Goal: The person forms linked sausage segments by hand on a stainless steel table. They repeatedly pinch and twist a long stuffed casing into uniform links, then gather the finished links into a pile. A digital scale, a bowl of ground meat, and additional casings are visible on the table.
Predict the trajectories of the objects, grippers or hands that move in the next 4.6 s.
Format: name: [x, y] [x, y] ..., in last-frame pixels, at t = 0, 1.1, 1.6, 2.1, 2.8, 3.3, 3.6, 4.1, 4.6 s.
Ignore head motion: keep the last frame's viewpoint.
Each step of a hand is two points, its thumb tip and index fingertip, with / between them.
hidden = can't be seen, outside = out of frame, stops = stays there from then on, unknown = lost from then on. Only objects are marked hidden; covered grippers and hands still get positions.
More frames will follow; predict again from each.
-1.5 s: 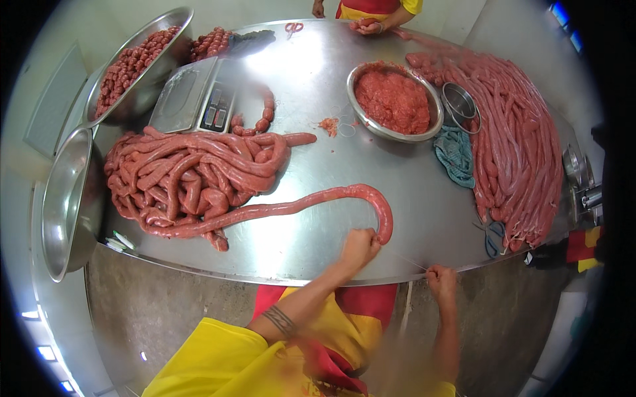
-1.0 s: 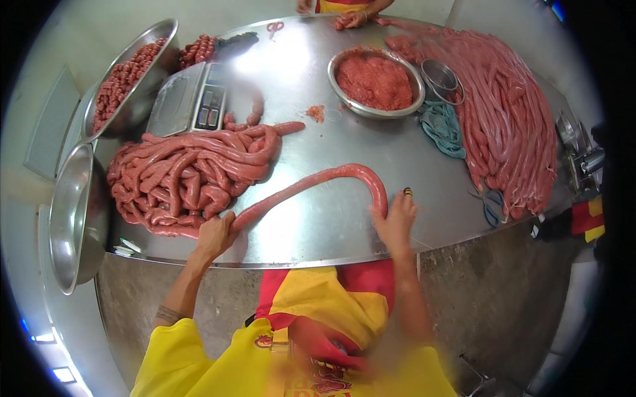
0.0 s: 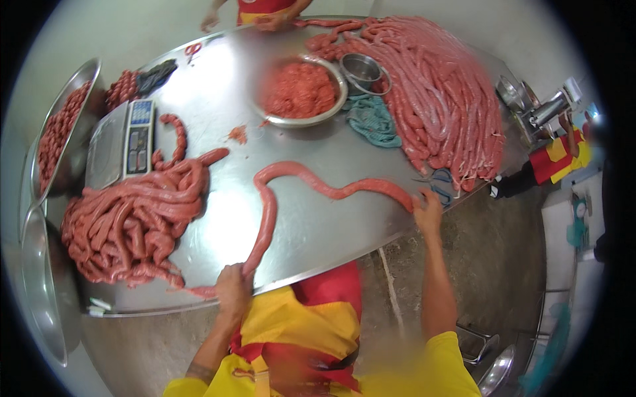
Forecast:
long stuffed sausage casing: [264, 181] [270, 202] [271, 182] [236, 206] [264, 185] [230, 251] [237, 204] [228, 212] [203, 233]
left hand: [248, 269]/[234, 259] [180, 272]/[180, 283] [183, 267]/[175, 260] [281, 242]/[281, 227] [221, 236]/[205, 227] [105, 248]/[107, 256] [127, 261]/[120, 252] [361, 220]/[362, 186] [354, 236]/[352, 231]
right hand: [415, 195]/[421, 187] [411, 92]/[411, 77] [446, 163]/[443, 158] [342, 237]/[297, 218] [397, 198]/[408, 185] [365, 190]/[373, 182] [354, 201]/[359, 193] [362, 212]/[368, 211] [340, 243]/[339, 241]

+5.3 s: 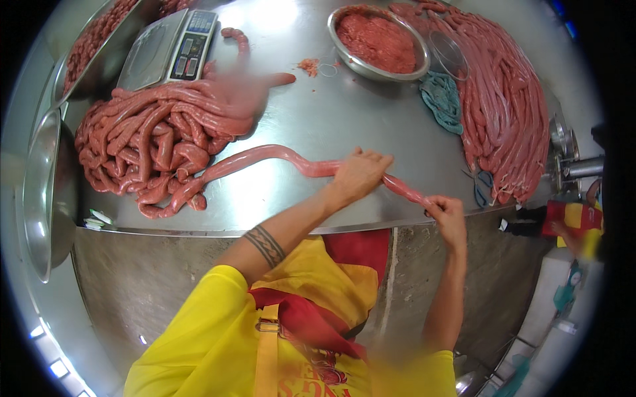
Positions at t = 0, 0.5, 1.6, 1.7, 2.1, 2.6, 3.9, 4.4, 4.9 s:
long stuffed sausage casing: [273, 152] [269, 147] [279, 184] [287, 184] [234, 216] [297, 183] [291, 185] [375, 161] [275, 198]
thin white string: hidden hidden [404, 202] [404, 202] [404, 202] [404, 202] [388, 203] [389, 253] [390, 256]
left hand: [379, 172]/[379, 167] [335, 162]/[339, 153] [261, 202]/[262, 187] [265, 203]/[265, 185] [282, 198]/[283, 187] [386, 178]/[393, 158] [370, 160]/[368, 152] [362, 168]/[378, 168] [359, 161]/[361, 147]
right hand: [424, 201]/[423, 207] [403, 186]/[404, 189] [299, 172]/[301, 149] [345, 161]/[352, 140] [279, 181]/[286, 153] [413, 175]/[433, 161] [378, 243]/[400, 213] [424, 311]/[429, 301] [346, 196]/[357, 164]

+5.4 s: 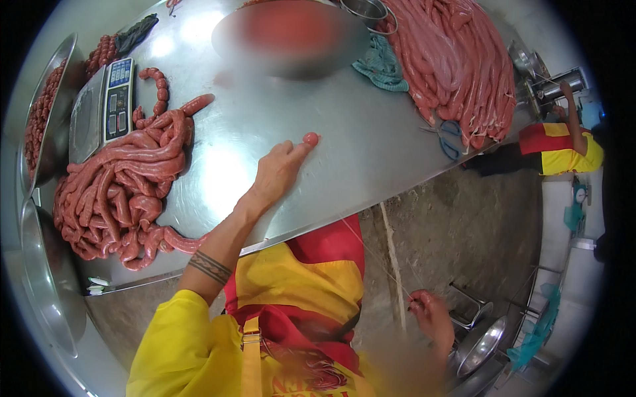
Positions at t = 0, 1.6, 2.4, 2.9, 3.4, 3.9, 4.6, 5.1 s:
long stuffed sausage casing: [199, 243] [286, 164] [224, 236] [195, 244] [217, 238] [204, 239] [217, 234] [211, 236]
thin white string: [366, 243] [365, 255] [347, 240] [366, 186] [323, 239] [363, 209] [343, 262] [307, 215]
left hand: [300, 159]/[303, 154] [283, 182]/[293, 175] [270, 183]/[268, 173] [266, 198]/[271, 173] [268, 190]/[263, 181] [266, 211]/[275, 189] [269, 210]/[271, 195] [263, 212]/[257, 206]
right hand: [418, 308]/[411, 305] [421, 306]/[417, 299] [386, 291]/[384, 275] [449, 207]/[450, 197] [369, 293]/[370, 269] [447, 234]/[452, 220] [408, 324]/[400, 319] [340, 199]/[350, 174]

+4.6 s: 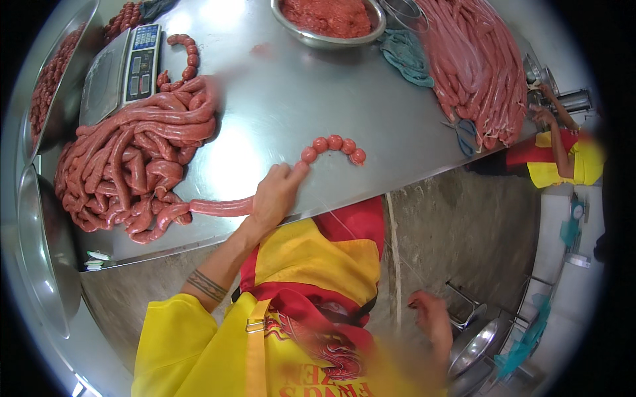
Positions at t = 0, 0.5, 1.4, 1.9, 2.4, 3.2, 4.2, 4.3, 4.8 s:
long stuffed sausage casing: [240, 206] [250, 206] [278, 158] [276, 167] [269, 164] [273, 165] [261, 157] [260, 155] [258, 162]
thin white string: [363, 243] [331, 193] [371, 247] [347, 180] [373, 252] [361, 187] [359, 176] [363, 179] [373, 227]
left hand: [297, 185]/[301, 169] [289, 187]/[284, 180] [315, 140]/[313, 141] [326, 149]/[320, 151] [316, 154]/[316, 150] [316, 134]/[310, 136] [311, 127]/[305, 131] [310, 130]/[304, 134] [305, 134]/[303, 134]
right hand: [420, 309]/[413, 304] [363, 181]/[376, 157] [422, 294]/[420, 290] [354, 154]/[360, 132] [444, 292]/[442, 292] [390, 213]/[405, 193] [392, 142]/[402, 132] [410, 215]/[414, 198] [420, 277]/[420, 274]

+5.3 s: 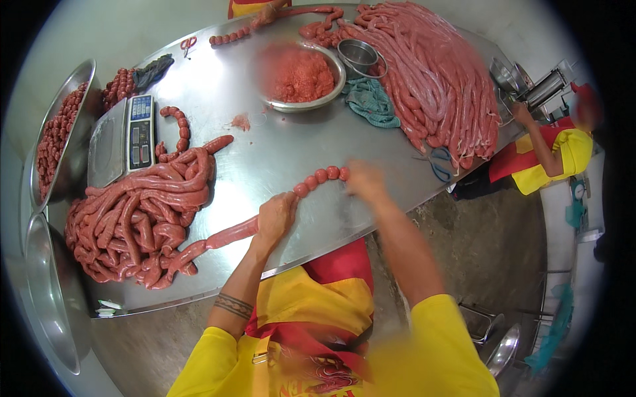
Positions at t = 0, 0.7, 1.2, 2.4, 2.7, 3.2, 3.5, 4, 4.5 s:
long stuffed sausage casing: [243, 229] [243, 229] [331, 170] [331, 170] [331, 170] [331, 170] [234, 248] [229, 254] [250, 176]
thin white string: [343, 218] [373, 279] hidden [369, 205] [369, 206] [345, 205] [377, 275] [362, 243] [329, 177]
teal cloth: [371, 101] [371, 101] [371, 101] [364, 132] [368, 95] [365, 100] stops
left hand: [297, 198]/[293, 200] [280, 213]/[279, 210] [364, 136]/[364, 118] [377, 162]/[372, 146] [383, 107]/[370, 93] [231, 230]/[225, 219] [215, 264]/[204, 243] [215, 261]/[207, 253] [222, 220]/[210, 209]
right hand: [354, 195]/[357, 168] [425, 307]/[423, 304] [420, 188]/[420, 203] [432, 185]/[433, 200] [431, 186]/[431, 200] [435, 234]/[434, 231] [445, 306]/[443, 302] [308, 266]/[301, 251] [353, 161]/[349, 171]

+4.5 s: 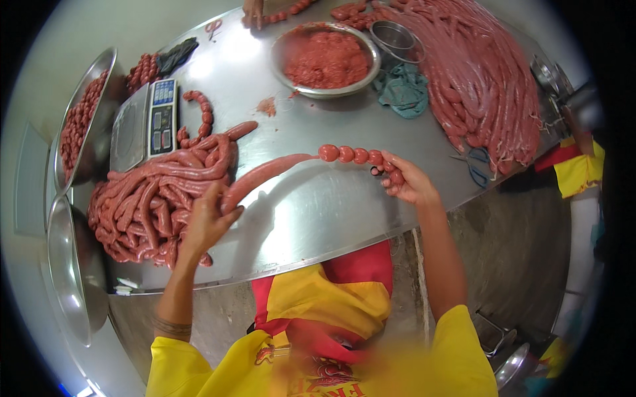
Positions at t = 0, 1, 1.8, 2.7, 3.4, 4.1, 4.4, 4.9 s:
long stuffed sausage casing: [266, 171] [269, 213] [268, 218] [265, 228] [272, 222] [269, 224] [271, 222] [278, 220]
thin white string: [358, 171] [397, 249] [353, 228] [396, 260] [385, 255] [361, 227] [370, 255] [412, 282]
left hand: [240, 210]/[229, 199] [333, 189]/[338, 174] [337, 181]/[331, 175] [338, 191]/[337, 182] [339, 198]/[327, 179] [334, 184]/[330, 186] [339, 195]/[324, 181] [356, 209]/[344, 179]
right hand: [385, 156]/[380, 166] [457, 311]/[454, 309] [357, 219]/[354, 188] [458, 307]/[463, 298] [424, 307]/[436, 278] [379, 197]/[381, 177] [419, 300]/[420, 269] [463, 307]/[462, 297]

